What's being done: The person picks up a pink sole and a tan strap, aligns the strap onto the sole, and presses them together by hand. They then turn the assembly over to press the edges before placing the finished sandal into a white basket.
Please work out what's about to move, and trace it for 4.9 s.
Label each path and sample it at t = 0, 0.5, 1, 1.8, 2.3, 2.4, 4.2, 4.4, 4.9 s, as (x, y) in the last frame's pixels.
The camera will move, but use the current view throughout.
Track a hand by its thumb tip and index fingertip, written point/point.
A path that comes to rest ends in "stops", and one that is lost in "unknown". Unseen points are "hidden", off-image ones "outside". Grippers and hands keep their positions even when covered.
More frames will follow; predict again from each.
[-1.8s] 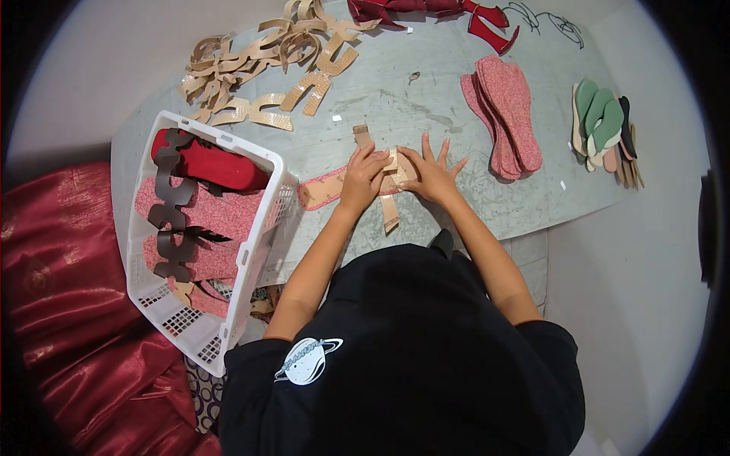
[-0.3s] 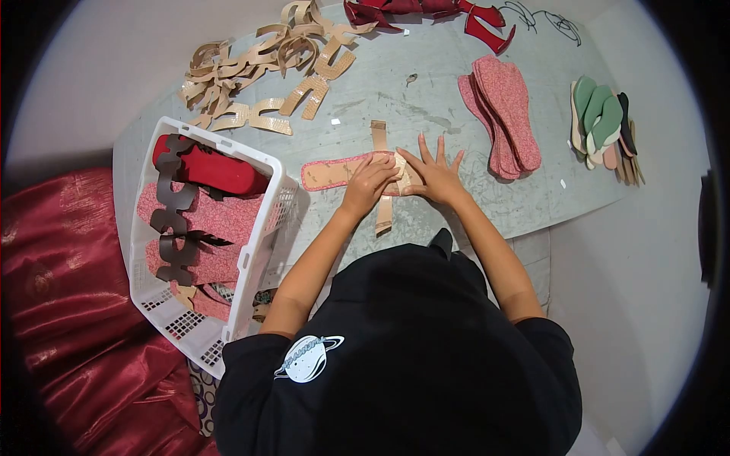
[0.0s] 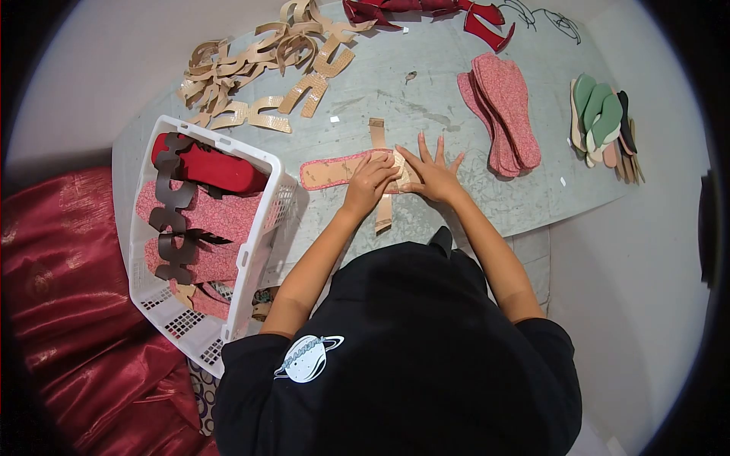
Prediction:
left hand: (395, 179)/(396, 169) (393, 183)/(395, 170) (388, 184)/(395, 173) (372, 217)/(371, 172) (391, 205)/(372, 165) (390, 202)/(376, 173) (388, 182)/(367, 167) (388, 182)/(367, 166) (389, 182)/(363, 161)

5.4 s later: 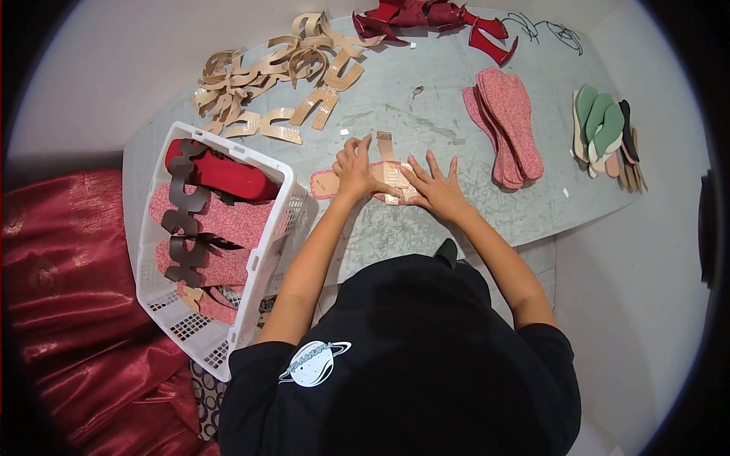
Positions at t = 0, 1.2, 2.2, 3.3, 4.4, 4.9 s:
left hand: (396, 194)/(367, 139) (397, 194)/(389, 160) (397, 192)/(390, 164) (395, 192)/(391, 171) (398, 209)/(391, 183) (400, 205)/(410, 181)
right hand: (407, 204)/(402, 168) (409, 194)/(403, 169) (412, 204)/(406, 186) (412, 204)/(406, 185) (412, 204)/(407, 185) (414, 199)/(412, 176)

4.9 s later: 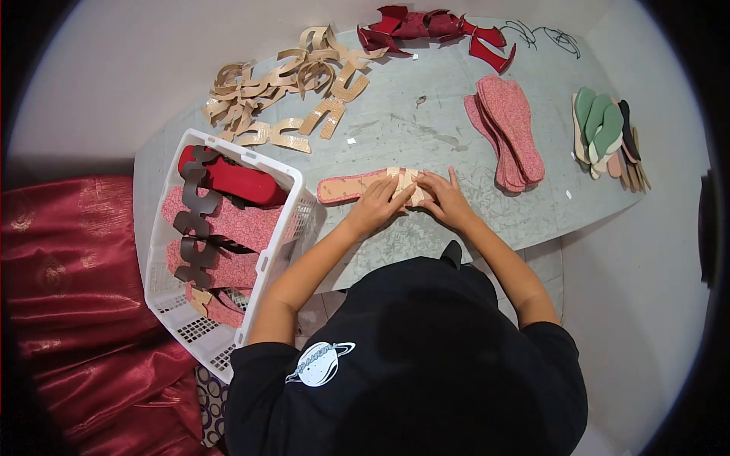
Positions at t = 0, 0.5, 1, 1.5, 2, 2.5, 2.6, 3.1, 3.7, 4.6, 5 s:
pink sandal with tan strap: (375, 186) (376, 184) (375, 186) (375, 180) (373, 190) (226, 263) (210, 275) (166, 332) (167, 337) (224, 305) (226, 306)
left hand: (405, 210)/(414, 186) (403, 199)/(420, 180) (403, 202)/(419, 186) (408, 189)/(417, 180) (369, 173)/(359, 148) (200, 254)/(185, 233) (186, 267)/(171, 248) (151, 327)/(137, 313) (149, 339)/(142, 329) (165, 333)/(157, 324) unknown
right hand: (419, 204)/(417, 182) (423, 195)/(424, 173) (422, 196)/(422, 175) (427, 182)/(427, 170) (408, 181)/(403, 131) (222, 246)/(213, 211) (203, 259)/(193, 227) (151, 323)/(139, 302) (147, 325)/(138, 311) (203, 292)/(192, 277) (207, 293)/(194, 279)

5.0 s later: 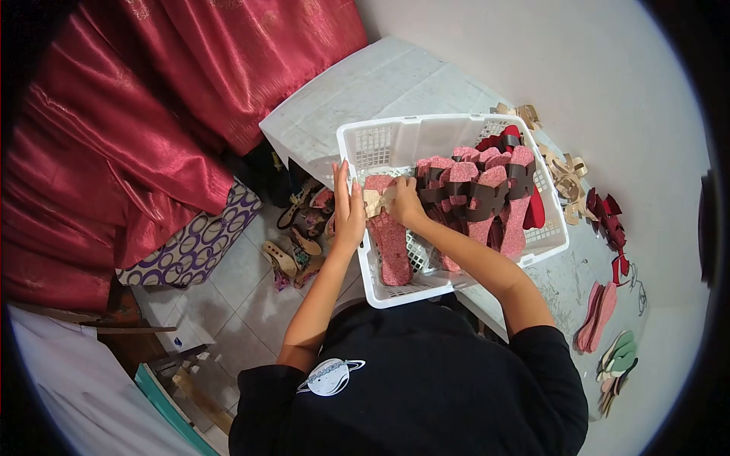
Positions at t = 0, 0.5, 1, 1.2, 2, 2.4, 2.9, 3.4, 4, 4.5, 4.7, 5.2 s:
pink sole: (602, 316) (602, 316) (602, 316) (602, 316) (602, 316) (602, 316) (602, 316) (604, 318) (611, 317) (568, 282) (559, 281) (561, 283)
right hand: (391, 202)/(397, 181) (393, 207)/(392, 179) (395, 211)/(390, 179) (394, 214)/(387, 181) (578, 281)/(590, 271) (583, 333)/(590, 330) (584, 349)/(591, 349) (588, 339)/(598, 340) (597, 327)/(606, 331) (560, 307)/(574, 304) (557, 307)/(567, 300) (561, 299)/(568, 293)

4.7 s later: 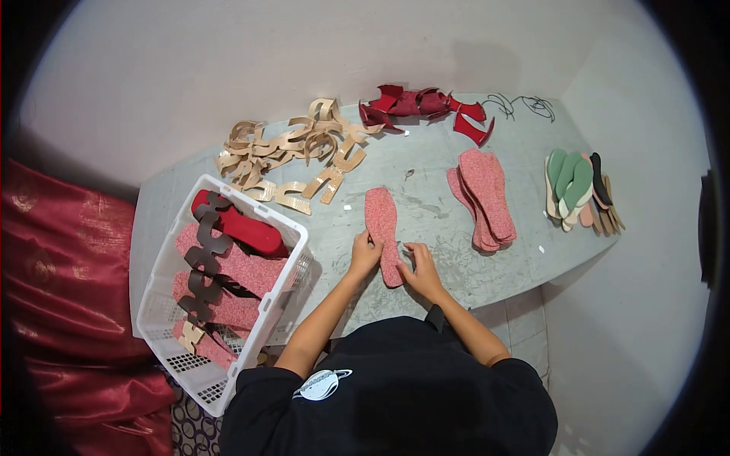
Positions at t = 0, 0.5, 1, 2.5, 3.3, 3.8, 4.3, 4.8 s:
tan H-shaped strap: (335, 171) (335, 171) (350, 185) (387, 213) (385, 214) (377, 211) stops
left hand: (382, 240)/(374, 228) (343, 201)/(325, 185) (354, 202)/(339, 191) (347, 245)/(334, 238) (352, 232)/(363, 214) (348, 239)/(357, 220) (354, 237)/(359, 221) (354, 236)/(359, 221)
right hand: (399, 263)/(406, 244) (394, 254)/(397, 239) (396, 251)/(397, 240) (422, 197)/(424, 192) (417, 229)/(406, 218) (410, 223)/(399, 211) stops

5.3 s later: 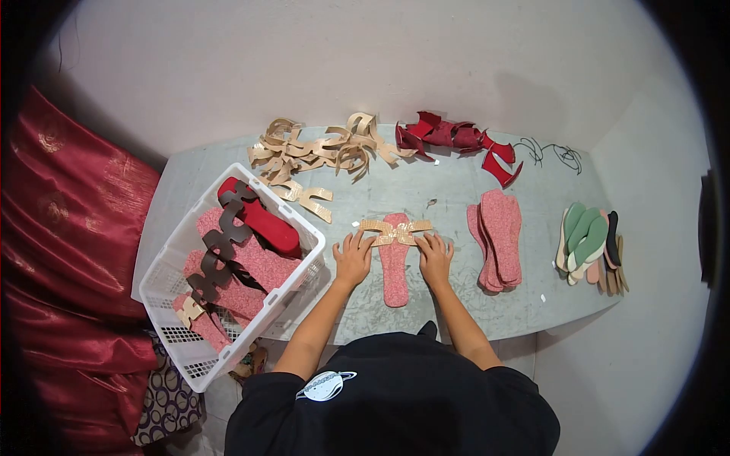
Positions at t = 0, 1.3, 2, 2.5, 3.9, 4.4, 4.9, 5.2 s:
pink sole: (395, 259) (394, 259) (395, 260) (418, 225) (411, 256) (409, 263) stops
tan H-shaped strap: (395, 233) (399, 233) (394, 234) (422, 224) (388, 257) (387, 263) stops
left hand: (369, 251)/(372, 238) (397, 236)/(397, 210) (393, 239)/(395, 223) (403, 228)/(401, 217) (389, 286)/(384, 267) (386, 288)/(380, 268) stops
right hand: (422, 251)/(417, 239) (421, 253)/(417, 241) (424, 250)/(419, 237) (417, 233)/(420, 220) (405, 279)/(395, 269) (405, 288)/(394, 277) (401, 293)/(391, 280) (405, 297)/(394, 282)

